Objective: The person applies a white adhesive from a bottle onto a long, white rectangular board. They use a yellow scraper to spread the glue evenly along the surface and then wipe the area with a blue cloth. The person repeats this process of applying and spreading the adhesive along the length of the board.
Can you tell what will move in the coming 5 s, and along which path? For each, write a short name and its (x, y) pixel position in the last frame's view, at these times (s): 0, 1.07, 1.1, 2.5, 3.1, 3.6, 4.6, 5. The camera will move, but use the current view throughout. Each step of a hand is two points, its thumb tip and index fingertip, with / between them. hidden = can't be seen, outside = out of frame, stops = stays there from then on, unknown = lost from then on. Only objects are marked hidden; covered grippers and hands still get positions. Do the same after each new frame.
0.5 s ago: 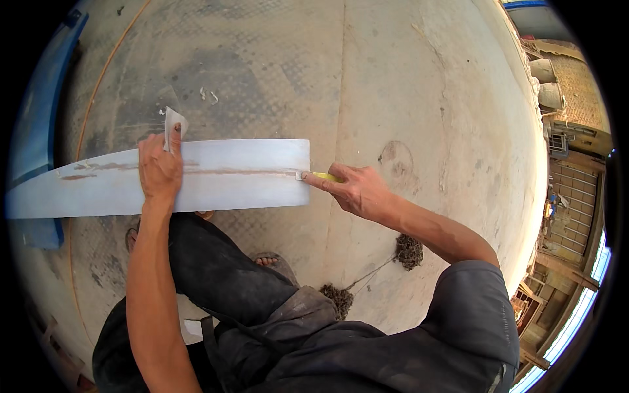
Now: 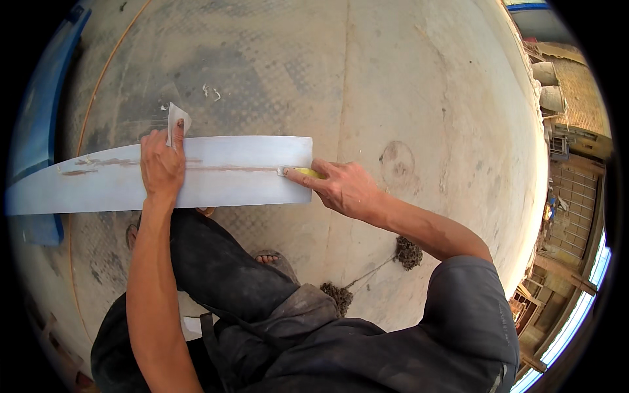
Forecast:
long white wooden board: (113, 179) (107, 182) (107, 183) (104, 180) (104, 184) (90, 186) (89, 181) (88, 180)
yellow scraper: (300, 172) (289, 173) (298, 172) (335, 119) (314, 111) (306, 109) (314, 112) (317, 112)
blue cloth with pale backing: (178, 122) (176, 123) (177, 123) (193, 183) (204, 173) (132, 172) (106, 167) (108, 164)
left hand: (180, 125)/(168, 136) (180, 126)/(172, 136) (181, 126)/(173, 135) (238, 200)/(231, 166) (203, 185)/(184, 157) (162, 173)/(141, 157) (118, 165)/(99, 156) (115, 163)/(96, 152)
right hand: (322, 188)/(290, 174) (308, 187)/(277, 174) (313, 187)/(283, 173) (335, 128)/(331, 123) (307, 114)/(304, 115) (302, 117)/(300, 120) (309, 117)/(306, 122) (311, 118)/(308, 122)

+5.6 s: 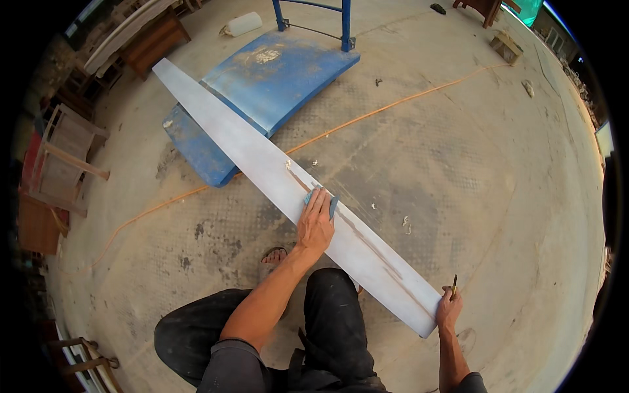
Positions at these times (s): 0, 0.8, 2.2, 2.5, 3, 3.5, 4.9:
blue cloth with pale backing: (321, 202) (322, 205) (315, 204) (324, 218) (298, 192) (334, 230) (295, 190)
left hand: (327, 211)/(324, 190) (332, 217)/(329, 200) (312, 205)/(308, 188) (325, 220)/(320, 200) (316, 215)/(313, 193) (331, 232)/(330, 209) (311, 204)/(306, 185)

